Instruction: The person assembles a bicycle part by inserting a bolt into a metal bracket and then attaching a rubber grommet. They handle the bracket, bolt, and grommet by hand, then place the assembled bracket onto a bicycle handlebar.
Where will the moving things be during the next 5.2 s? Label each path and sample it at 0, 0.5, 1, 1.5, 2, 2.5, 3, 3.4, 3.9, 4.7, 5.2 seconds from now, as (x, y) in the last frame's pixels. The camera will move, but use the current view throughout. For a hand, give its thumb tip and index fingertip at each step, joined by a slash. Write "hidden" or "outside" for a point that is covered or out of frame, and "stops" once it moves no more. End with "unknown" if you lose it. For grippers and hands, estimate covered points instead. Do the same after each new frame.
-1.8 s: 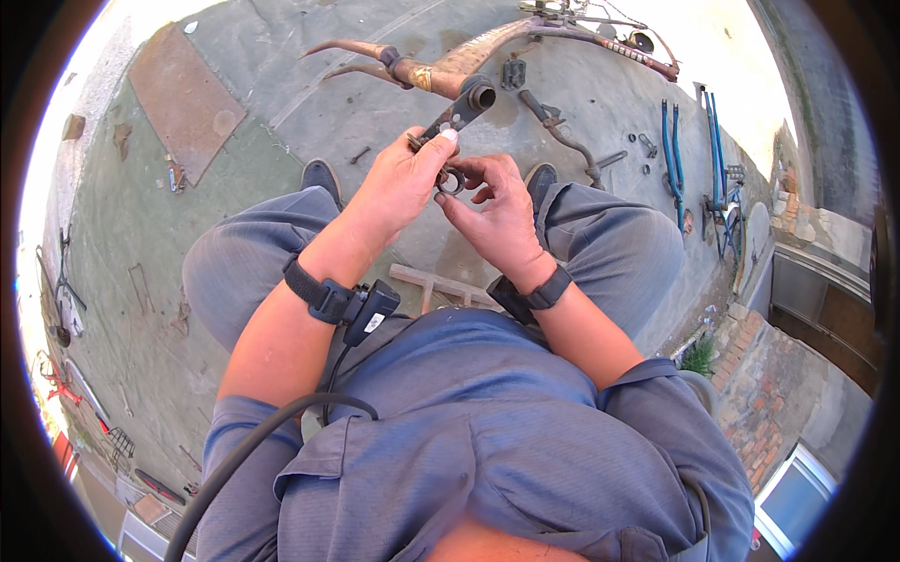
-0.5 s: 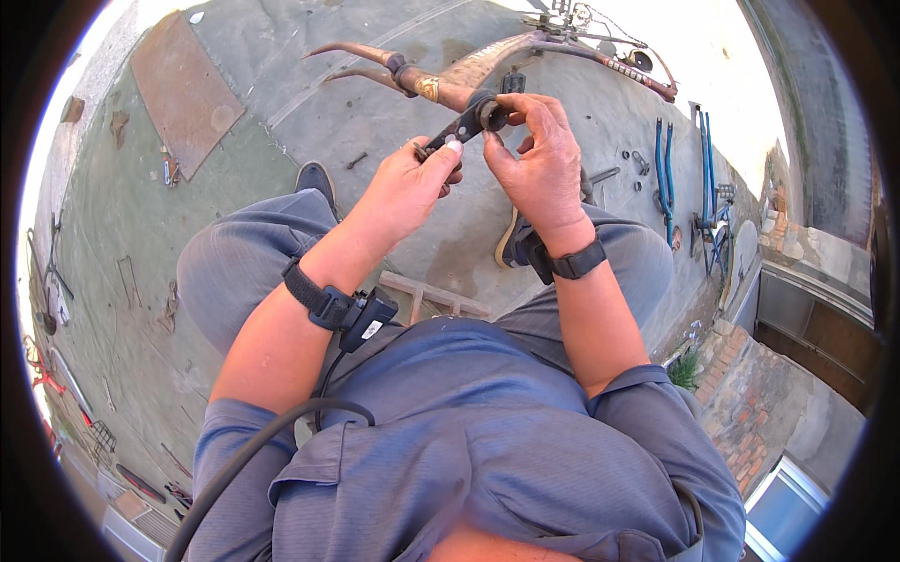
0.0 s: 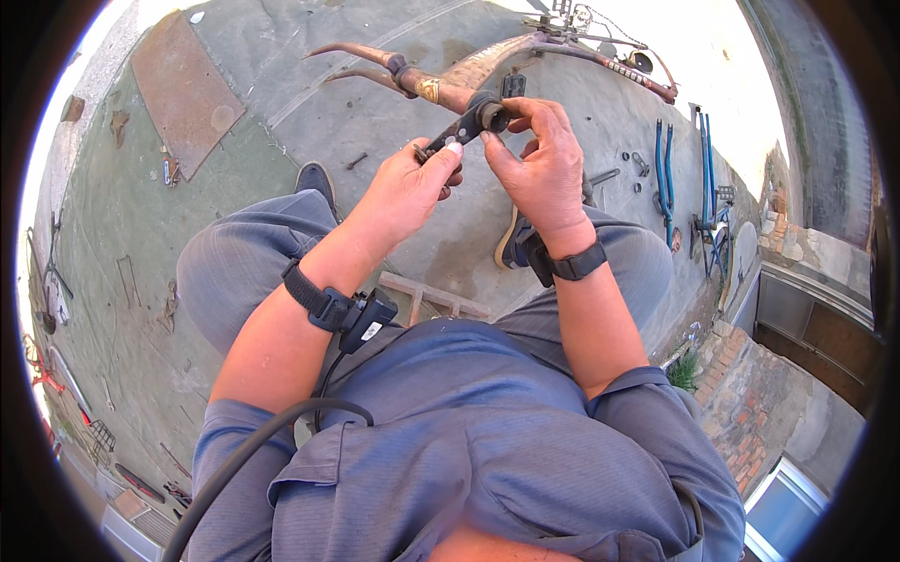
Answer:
threaded metal ring nut: (495, 118) (514, 124) (497, 115) stops
right hand: (495, 139)/(508, 107) (512, 136)/(526, 109) (487, 136)/(509, 106) (488, 136)/(505, 104) (482, 132)/(507, 106) (481, 131)/(506, 107) (491, 136)/(501, 99) (486, 135)/(502, 103) stops

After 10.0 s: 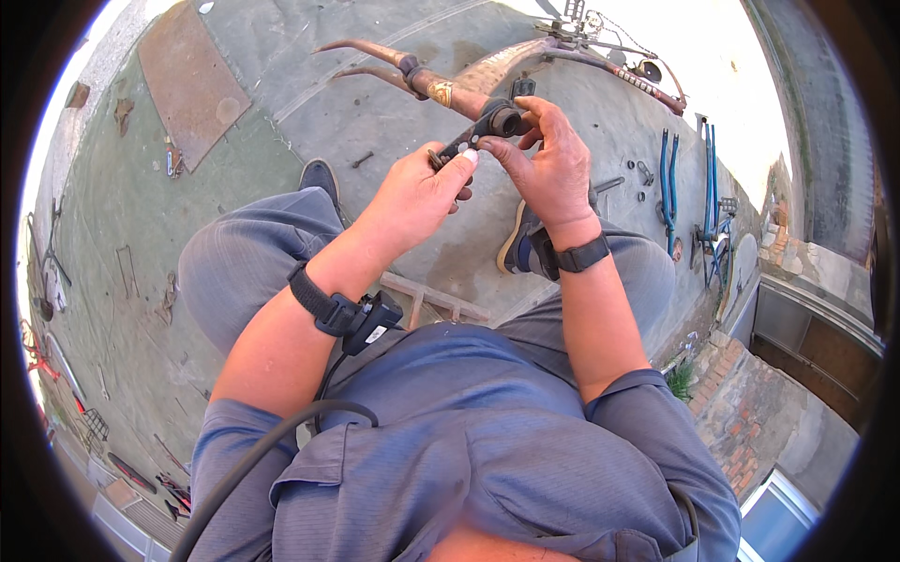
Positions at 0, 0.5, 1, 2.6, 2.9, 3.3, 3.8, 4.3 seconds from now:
left hand: (472, 156)/(464, 171) (471, 156)/(464, 170) (472, 157)/(463, 171) (470, 178)/(457, 180) (469, 178)/(457, 180) (472, 177)/(455, 183) (471, 178)/(457, 183) (465, 168)/(456, 172)

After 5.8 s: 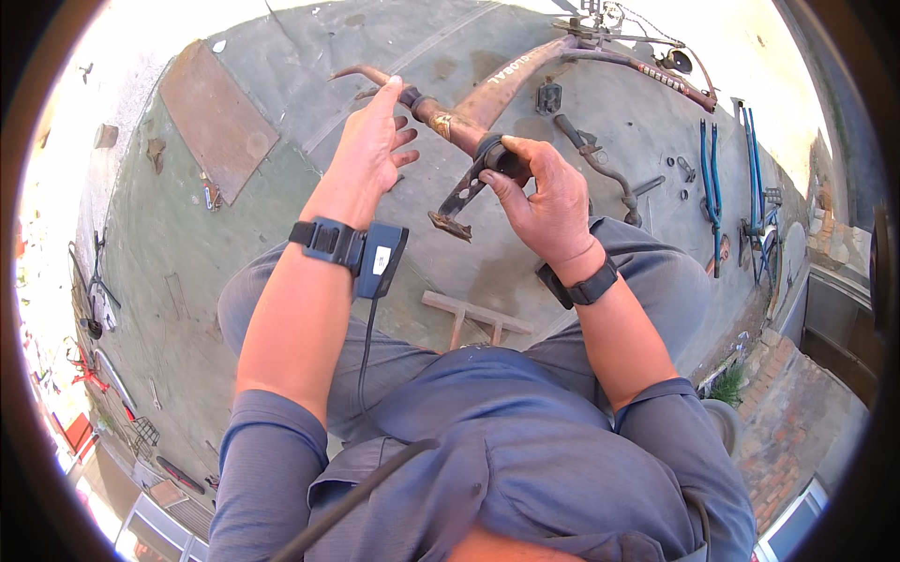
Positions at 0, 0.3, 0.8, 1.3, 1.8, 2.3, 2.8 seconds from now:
black metal bracket: (461, 197) (459, 201) (463, 206) (466, 209) (461, 217) (464, 223) (468, 222)
threaded metal ring nut: (502, 160) (497, 165) (500, 166) (496, 170) (495, 178) stops
left hand: (395, 77)/(401, 102) (411, 73)/(413, 92) stops
right hand: (485, 179)/(507, 146) (485, 188)/(504, 152) (483, 189)/(504, 155) (476, 188)/(502, 153) (469, 197)/(451, 194) (464, 200)/(450, 217) (478, 195)/(457, 203)

